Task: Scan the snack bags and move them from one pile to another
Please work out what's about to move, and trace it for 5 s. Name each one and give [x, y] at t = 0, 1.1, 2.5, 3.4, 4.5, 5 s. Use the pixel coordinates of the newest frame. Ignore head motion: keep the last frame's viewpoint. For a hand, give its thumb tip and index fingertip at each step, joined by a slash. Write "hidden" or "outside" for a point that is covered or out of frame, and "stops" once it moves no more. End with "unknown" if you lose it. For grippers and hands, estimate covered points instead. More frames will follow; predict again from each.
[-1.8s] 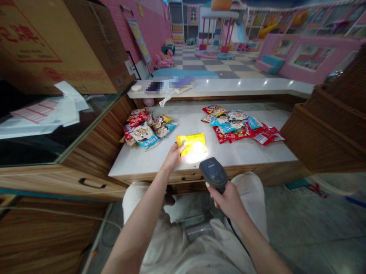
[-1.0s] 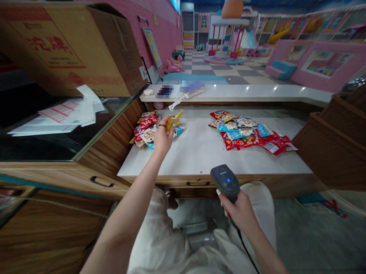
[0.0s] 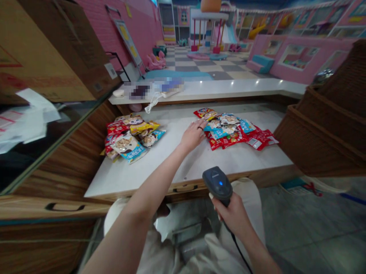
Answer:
gray barcode scanner: [218, 185] [210, 190] [211, 186] [207, 188] [222, 182] [221, 184]
blue snack bag: [213, 124] [181, 152] [175, 151] [113, 156] stops
yellow snack bag: [210, 115] [210, 115] [210, 115] [210, 115] [211, 116] [193, 127]
left hand: [202, 135]/[206, 121] [180, 155]/[179, 148] [175, 151]/[174, 148] [133, 160]/[118, 148] [211, 124]/[211, 111] [193, 132]/[191, 122]
right hand: [212, 196]/[216, 205] [203, 204]/[207, 212] [202, 199]/[208, 210] [198, 200]/[203, 210] [217, 193]/[221, 202] [214, 196]/[218, 205]

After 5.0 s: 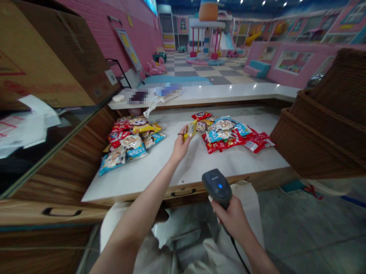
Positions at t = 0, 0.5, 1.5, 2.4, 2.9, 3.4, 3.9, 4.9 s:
gray barcode scanner: [218, 187] [205, 193] [194, 190] [201, 189] [204, 188] [217, 184] [215, 189] [213, 195]
yellow snack bag: [190, 130] [178, 158] [181, 162] [122, 135] [117, 143] stops
red snack bag: [201, 116] [201, 116] [201, 116] [201, 116] [201, 116] [201, 116] [197, 122] [182, 141]
yellow snack bag: [202, 126] [202, 126] [202, 126] [202, 126] [202, 126] [202, 126] [204, 131] [200, 142]
left hand: [191, 136]/[188, 126] [172, 158]/[172, 154] [173, 158]/[176, 155] [120, 142]/[116, 133] [143, 142]/[133, 127] [200, 124]/[200, 115] [200, 130]/[197, 130] [183, 144]/[182, 135]
right hand: [211, 199]/[215, 209] [199, 206]/[204, 215] [188, 204]/[193, 214] [194, 202]/[200, 211] [197, 200]/[201, 209] [211, 196]/[213, 203] [209, 200]/[210, 205] [207, 211]/[207, 214]

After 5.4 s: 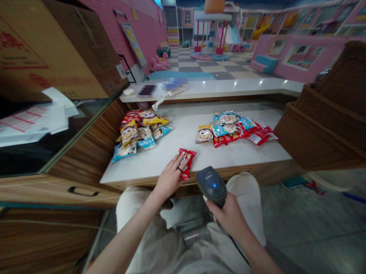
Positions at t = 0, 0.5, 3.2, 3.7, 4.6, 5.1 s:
gray barcode scanner: [212, 186] [211, 180] [216, 177] [210, 177] [204, 175] [203, 175]
red snack bag: [185, 162] [182, 152] [137, 126] stops
yellow snack bag: [205, 134] [205, 134] [192, 137] [190, 146] [192, 151] [191, 151]
left hand: [186, 178]/[190, 157] [179, 147]/[181, 146] [192, 140]/[191, 136] [182, 141]/[184, 143] [188, 147]/[190, 149] [184, 145]/[188, 145]
right hand: [207, 199]/[211, 207] [205, 192]/[209, 201] [210, 188]/[214, 196] [204, 188]/[208, 197] [198, 187]/[202, 194] [198, 186]/[202, 194]

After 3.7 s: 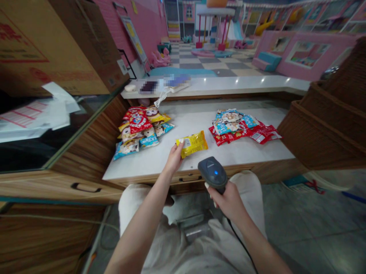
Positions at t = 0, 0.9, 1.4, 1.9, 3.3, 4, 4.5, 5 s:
gray barcode scanner: [213, 174] [207, 173] [206, 173] [208, 174] [220, 174] [225, 174] [216, 173] [214, 170]
yellow snack bag: [193, 144] [194, 149] [193, 148] [192, 146] [133, 118] stops
blue snack bag: [225, 128] [225, 128] [225, 128] [225, 128] [225, 128] [216, 129] [189, 141] [191, 142]
left hand: [185, 138]/[186, 140] [191, 144]/[192, 146] [186, 142]/[191, 143] [185, 139]/[187, 143] [211, 135]/[211, 120] [212, 133]/[214, 127] [186, 142]/[185, 140] [187, 144]/[186, 140]
right hand: [207, 186]/[211, 194] [201, 185]/[206, 191] [201, 184]/[205, 192] [202, 186]/[207, 192] [215, 185]/[220, 194] [219, 185]/[224, 195] [210, 183]/[213, 192] [207, 181]/[211, 189]

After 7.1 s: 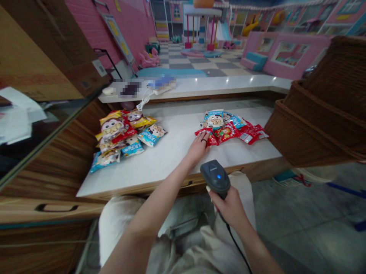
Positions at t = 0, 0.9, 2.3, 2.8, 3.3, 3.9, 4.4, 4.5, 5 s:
gray barcode scanner: [216, 177] [200, 180] [204, 178] [211, 175] [223, 175] [212, 179] [200, 180] [198, 181] [197, 182]
red snack bag: [207, 136] [176, 152] [157, 123] [169, 130] stops
blue snack bag: [215, 119] [215, 119] [215, 119] [215, 119] [215, 117] [185, 139] [180, 152] stops
left hand: [209, 147]/[211, 134] [174, 149]/[175, 147] [161, 128]/[160, 121] [182, 131]/[177, 117] [213, 130]/[219, 116] [181, 142]/[181, 137] [174, 146]/[175, 148] stops
right hand: [209, 190]/[214, 201] [193, 192]/[198, 201] [197, 191]/[202, 199] [204, 188]/[209, 196] [217, 185]/[221, 195] [207, 192]/[211, 201] [194, 194]/[200, 203] [193, 194]/[198, 202] [191, 195]/[195, 204]

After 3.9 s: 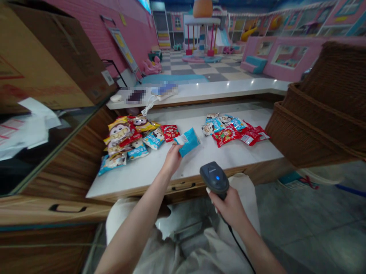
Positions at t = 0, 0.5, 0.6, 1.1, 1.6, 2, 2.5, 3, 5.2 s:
gray barcode scanner: [214, 179] [203, 181] [201, 181] [199, 182] [205, 181] [212, 179] [221, 177] [213, 181] [206, 183]
blue snack bag: [188, 142] [184, 154] [184, 154] [183, 155] [168, 136] [157, 130] [159, 132] [159, 132] hidden
blue snack bag: [209, 129] [209, 129] [209, 129] [209, 129] [209, 129] [209, 129] [215, 125] [200, 140] [159, 124]
left hand: [184, 144]/[184, 140] [177, 149]/[178, 150] [177, 150]/[178, 151] [177, 150]/[179, 152] [164, 133]/[164, 132] [172, 137]/[164, 127] [213, 134]/[214, 123] [198, 148]/[198, 138] [162, 128]/[160, 119]
right hand: [209, 191]/[214, 201] [197, 194]/[202, 202] [196, 194]/[201, 202] [194, 195]/[198, 204] [199, 195]/[205, 204] [207, 192]/[212, 200] [216, 188]/[221, 196] [208, 193]/[211, 200] [201, 195]/[206, 204]

